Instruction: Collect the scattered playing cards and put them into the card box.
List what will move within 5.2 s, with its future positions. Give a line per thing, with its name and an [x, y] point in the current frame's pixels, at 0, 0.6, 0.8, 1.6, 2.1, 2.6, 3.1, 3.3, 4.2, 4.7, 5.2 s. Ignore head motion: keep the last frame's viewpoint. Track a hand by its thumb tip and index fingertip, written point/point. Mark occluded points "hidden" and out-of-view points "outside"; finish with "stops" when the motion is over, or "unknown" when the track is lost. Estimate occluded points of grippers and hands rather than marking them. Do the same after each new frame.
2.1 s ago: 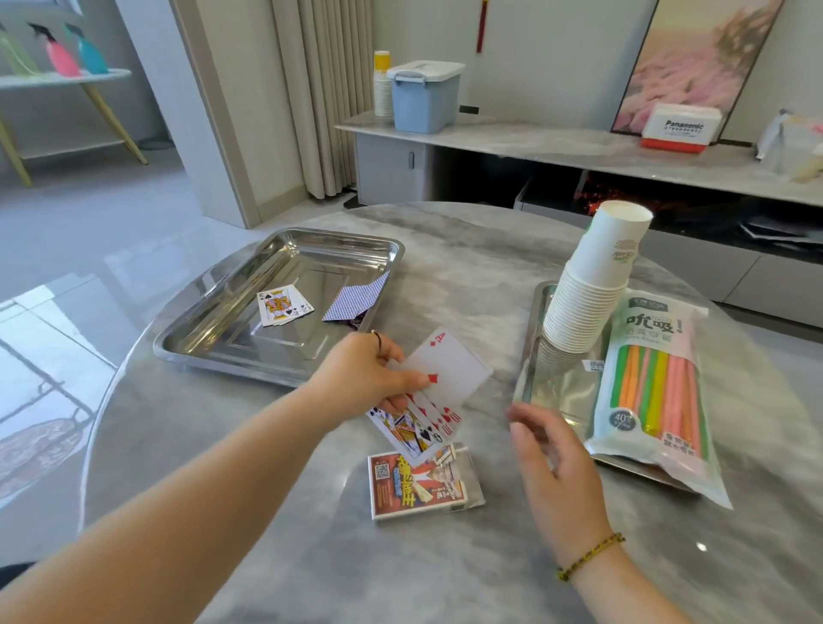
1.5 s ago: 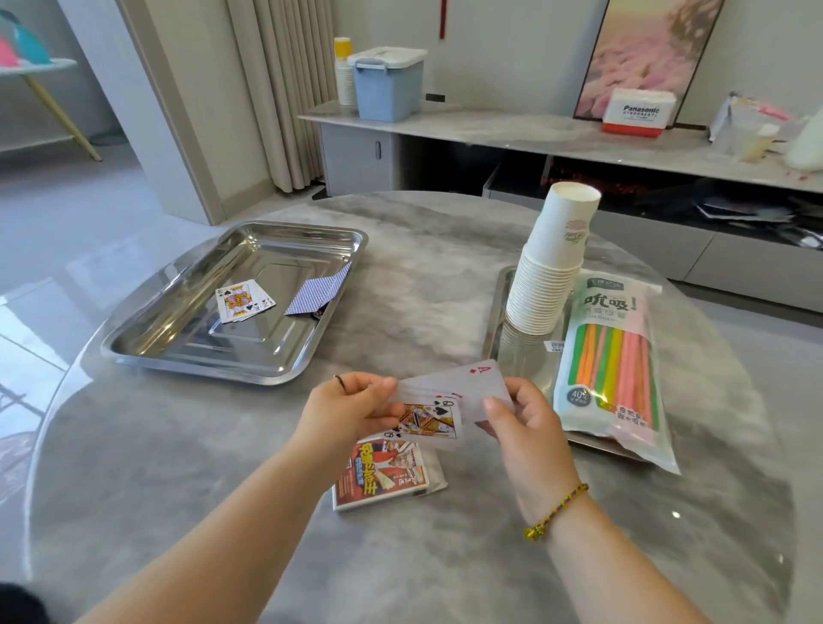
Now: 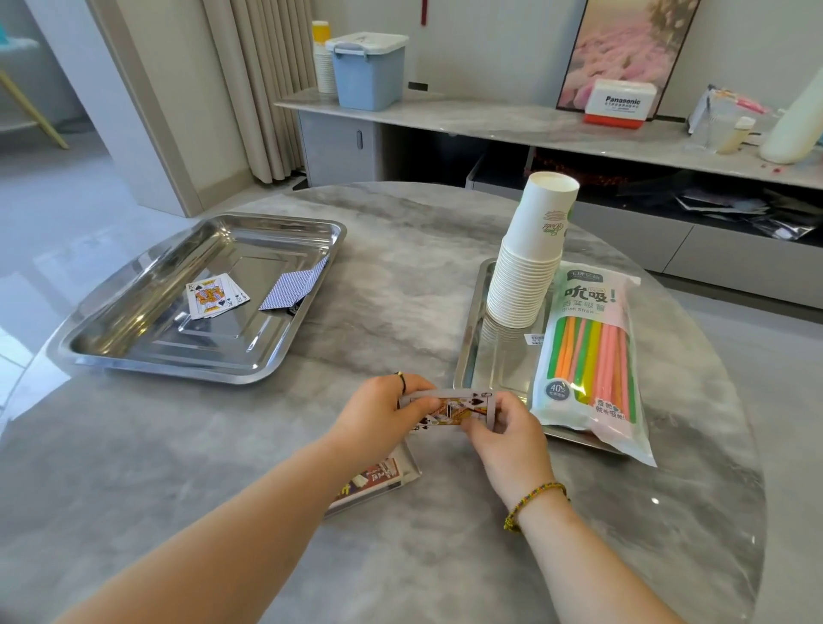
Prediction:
stack of playing cards: [450, 408] [338, 445] [250, 416] [73, 317] [68, 311] [58, 312] [59, 324] [68, 328] [101, 327] [85, 357] [128, 351]
playing cards with king of spades on top: [215, 296] [215, 296] [215, 296] [209, 295] [219, 290] [56, 307] hidden hidden hidden hidden hidden
few blue-backed playing cards: [293, 287] [293, 287] [293, 287] [293, 287] [293, 287] [293, 287] [293, 279] [307, 284] [282, 252] [189, 320] [167, 332]
left hand: [436, 394]/[445, 396] [322, 441]/[375, 442] [261, 381]/[303, 412] [68, 283]/[93, 293] [49, 274]/[95, 285] [58, 280]/[77, 284] [53, 292]/[60, 289] [62, 292]/[71, 292] [107, 297]/[114, 300] [48, 278]/[144, 283] [104, 311]/[155, 303]
right hand: [458, 413]/[462, 411] [362, 424]/[344, 399] [278, 389]/[242, 372] [192, 302]/[248, 279] [216, 299]/[233, 302] [72, 308]/[66, 320] [236, 306]/[230, 275] [288, 314]/[268, 272] [260, 228]/[257, 226] [142, 297]/[109, 279] [149, 281]/[124, 267]

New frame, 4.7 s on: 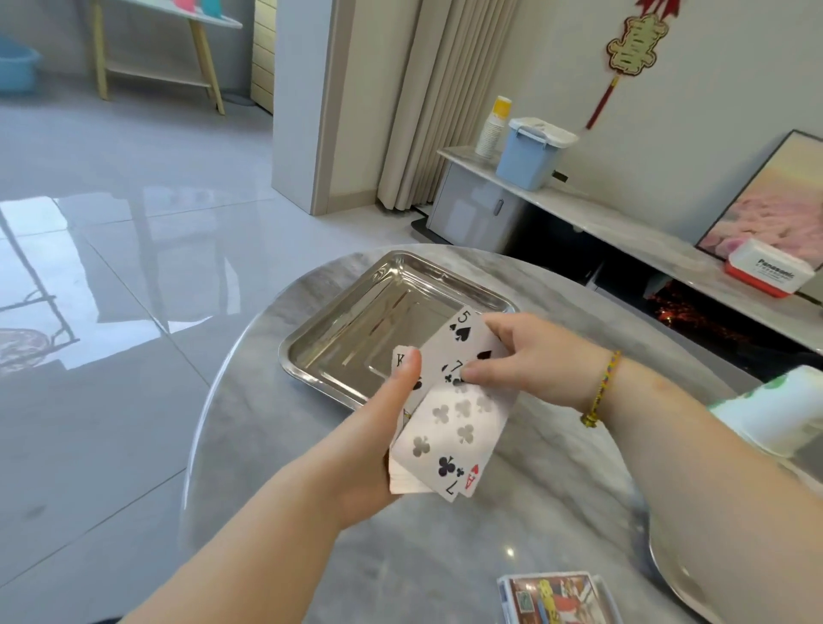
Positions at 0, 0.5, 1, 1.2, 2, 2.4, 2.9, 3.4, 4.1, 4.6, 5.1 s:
stack of playing cards: [418, 431] [446, 434] [451, 443] [463, 420] [479, 542] outside outside outside outside outside outside
few blue-backed playing cards: [459, 399] [443, 407] hidden hidden hidden hidden hidden hidden hidden hidden hidden
left hand: [424, 347]/[476, 369] [468, 401]/[509, 407] [481, 418]/[503, 422] [474, 439]/[496, 439] [493, 589]/[500, 548] outside/[635, 607] outside/[703, 616] outside [717, 623]/outside [706, 598]/outside [669, 593]/[704, 620]
right hand: [451, 373]/[446, 353] [450, 353]/[451, 341] [466, 365]/[437, 360] [451, 386]/[438, 377] [485, 501]/[462, 488] [585, 618]/[599, 569] outside outside/[690, 581] outside [769, 615]/[794, 613] [724, 601]/[718, 592]

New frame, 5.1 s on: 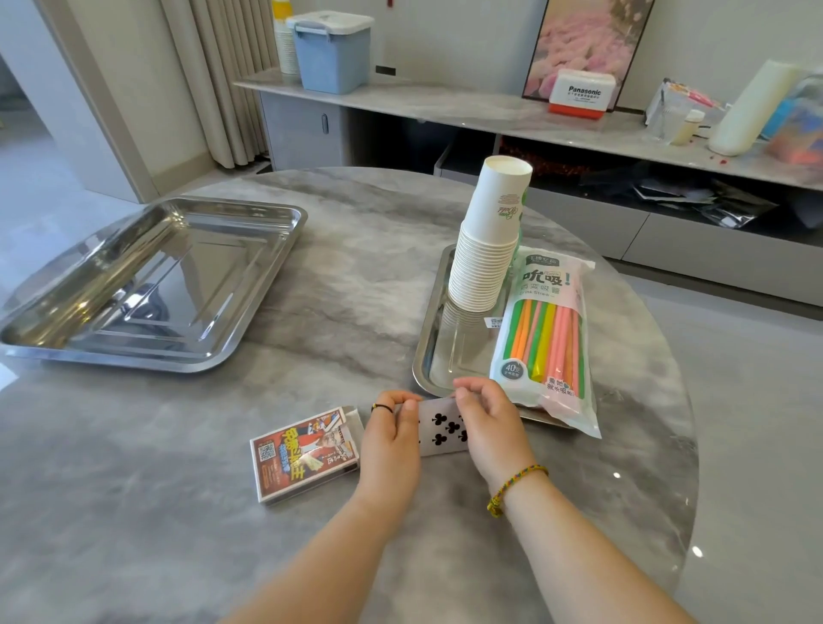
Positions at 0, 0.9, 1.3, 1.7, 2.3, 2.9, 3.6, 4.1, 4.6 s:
stack of playing cards: [441, 426] [437, 409] [396, 431] [360, 450] [362, 452] [356, 470] [354, 474] [347, 476] [346, 487]
red playing card box: [305, 453] [325, 445] [285, 462] [276, 502] [266, 496] [257, 493] [262, 496] [262, 499] [264, 510]
left hand: [405, 395]/[420, 402] [360, 468]/[350, 385] [314, 501]/[317, 404] [309, 542]/[303, 435] [311, 536]/[295, 433] [305, 530]/[286, 427] [302, 524]/[306, 430] [288, 518]/[305, 443] [290, 531]/[312, 433]
right hand: [451, 381]/[443, 376] [455, 385]/[453, 381] [413, 405]/[412, 398] [381, 433]/[380, 425] [380, 430]/[384, 423] [366, 442]/[369, 440] [362, 448]/[358, 444] [363, 450]/[356, 445] [355, 458]/[348, 455]

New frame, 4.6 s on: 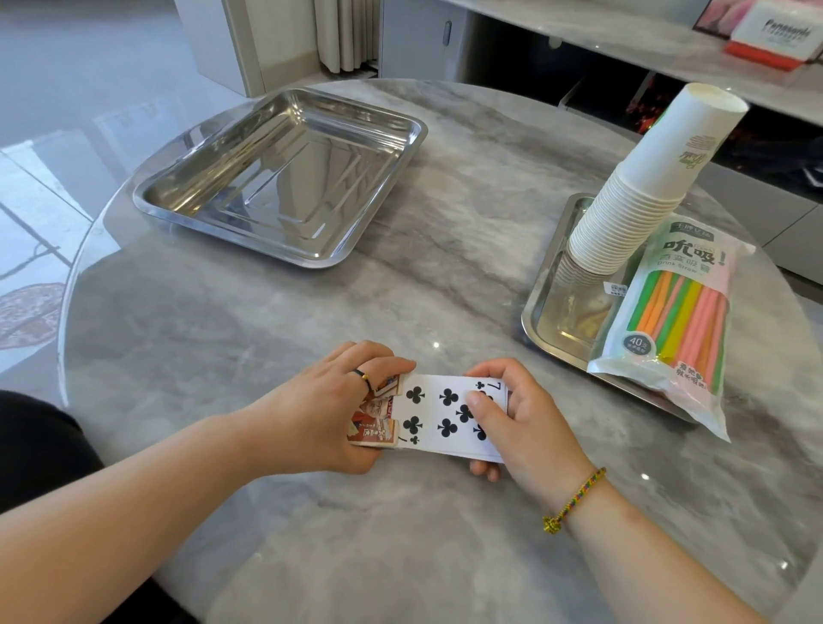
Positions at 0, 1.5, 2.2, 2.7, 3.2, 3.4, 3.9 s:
stack of playing cards: [450, 416] [471, 367] [488, 379] hidden hidden hidden hidden
red playing card box: [368, 414] [423, 400] [429, 404] [431, 395] [431, 391] [432, 390] [449, 385]
left hand: [387, 440]/[421, 355] [423, 439]/[429, 335] [411, 436]/[433, 367] [407, 438]/[429, 366] [417, 444]/[432, 368] [418, 442]/[432, 363] [437, 418]/[445, 341]
right hand: [460, 390]/[461, 386] [484, 373]/[472, 344] [487, 366]/[474, 360] [474, 366]/[470, 371] [481, 361]/[472, 332] [470, 361]/[465, 333] [482, 363]/[503, 334]

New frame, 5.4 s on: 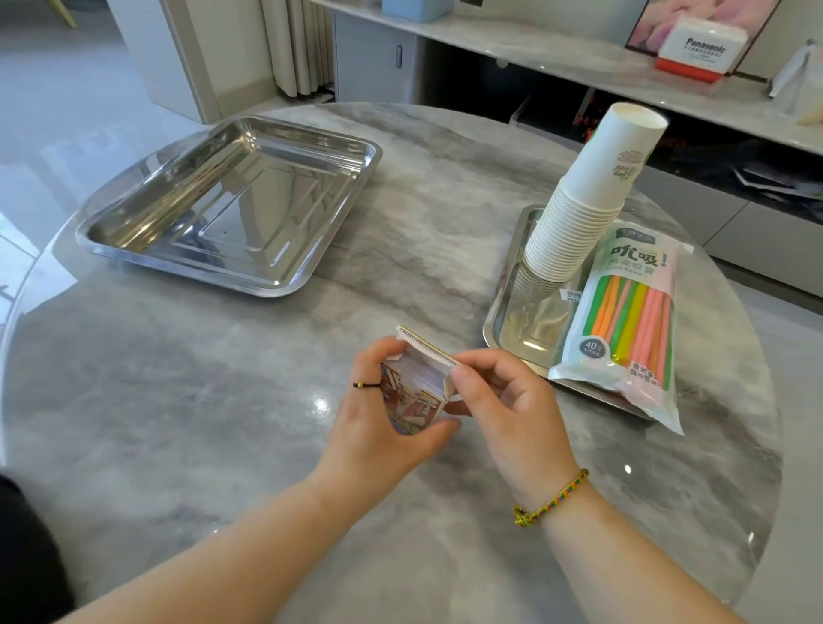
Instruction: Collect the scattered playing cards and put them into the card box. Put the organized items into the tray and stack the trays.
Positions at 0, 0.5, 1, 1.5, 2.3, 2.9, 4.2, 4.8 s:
red playing card box: [414, 386] [435, 389] [440, 395] [439, 401] [424, 405] [433, 403] [539, 319] [521, 313]
small steel tray with cups and straws: [571, 304] [571, 304] [571, 304] [571, 304] [571, 304] [571, 304] [588, 310] [578, 313]
left hand: [454, 427]/[417, 356] [468, 424]/[449, 346] [458, 432]/[452, 343] [453, 437]/[452, 344] [420, 400]/[425, 343] [423, 384]/[422, 354] [522, 311]/[522, 291] [515, 310]/[499, 287]
right hand: [442, 367]/[441, 370] [448, 365]/[462, 353] [452, 372]/[459, 361] [454, 381]/[456, 373] [450, 377]/[437, 356] [441, 386]/[456, 358] [654, 353]/[655, 331] [653, 351]/[633, 370]

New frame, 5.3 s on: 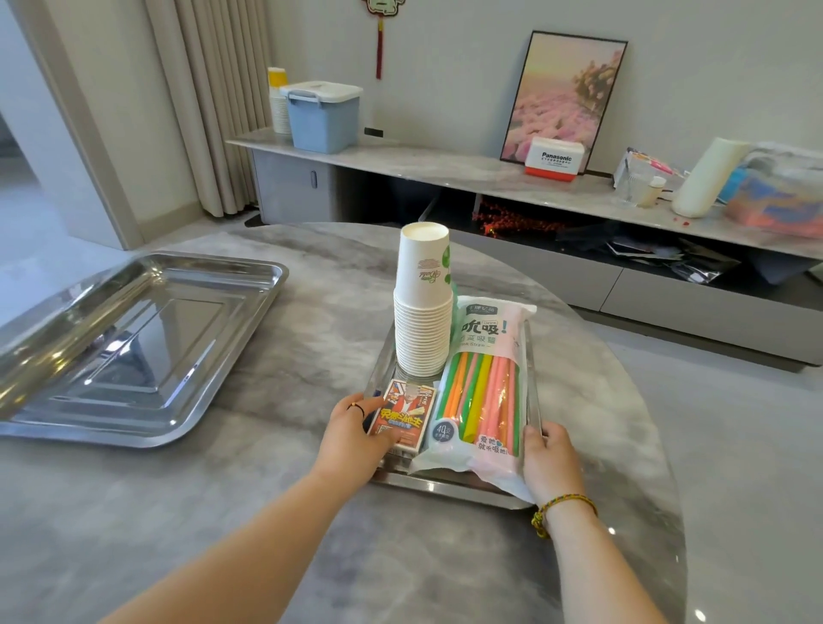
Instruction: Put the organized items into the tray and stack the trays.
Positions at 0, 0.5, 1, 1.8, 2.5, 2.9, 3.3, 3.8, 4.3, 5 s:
red playing card box: [403, 414] [302, 371] [111, 352] [55, 365] [63, 363] [62, 359] [62, 359] [67, 363] [126, 374] [399, 439]
small steel tray with cups and straws: [453, 401] [342, 351] [143, 323] [92, 343] [94, 344] [94, 347] [94, 348] [102, 352] [167, 359] [452, 422]
large steel tray: [139, 344] [139, 344] [139, 344] [139, 344] [139, 344] [139, 344] [142, 364] [141, 367] [196, 372] [451, 423]
left hand: [394, 424]/[382, 388] [288, 378]/[277, 341] [92, 366]/[90, 336] [30, 379]/[42, 353] [23, 367]/[55, 344] outside/[11, 349] outside/[5, 354] outside [68, 407]/[50, 363] [378, 489]/[324, 419]
right hand: [527, 422]/[521, 426] [438, 370]/[432, 377] [262, 340]/[252, 349] [205, 349]/[222, 346] [187, 380]/[208, 358] [189, 395]/[199, 360] [189, 397]/[195, 356] [192, 394]/[220, 346] [268, 403]/[287, 356] [550, 476]/[560, 429]

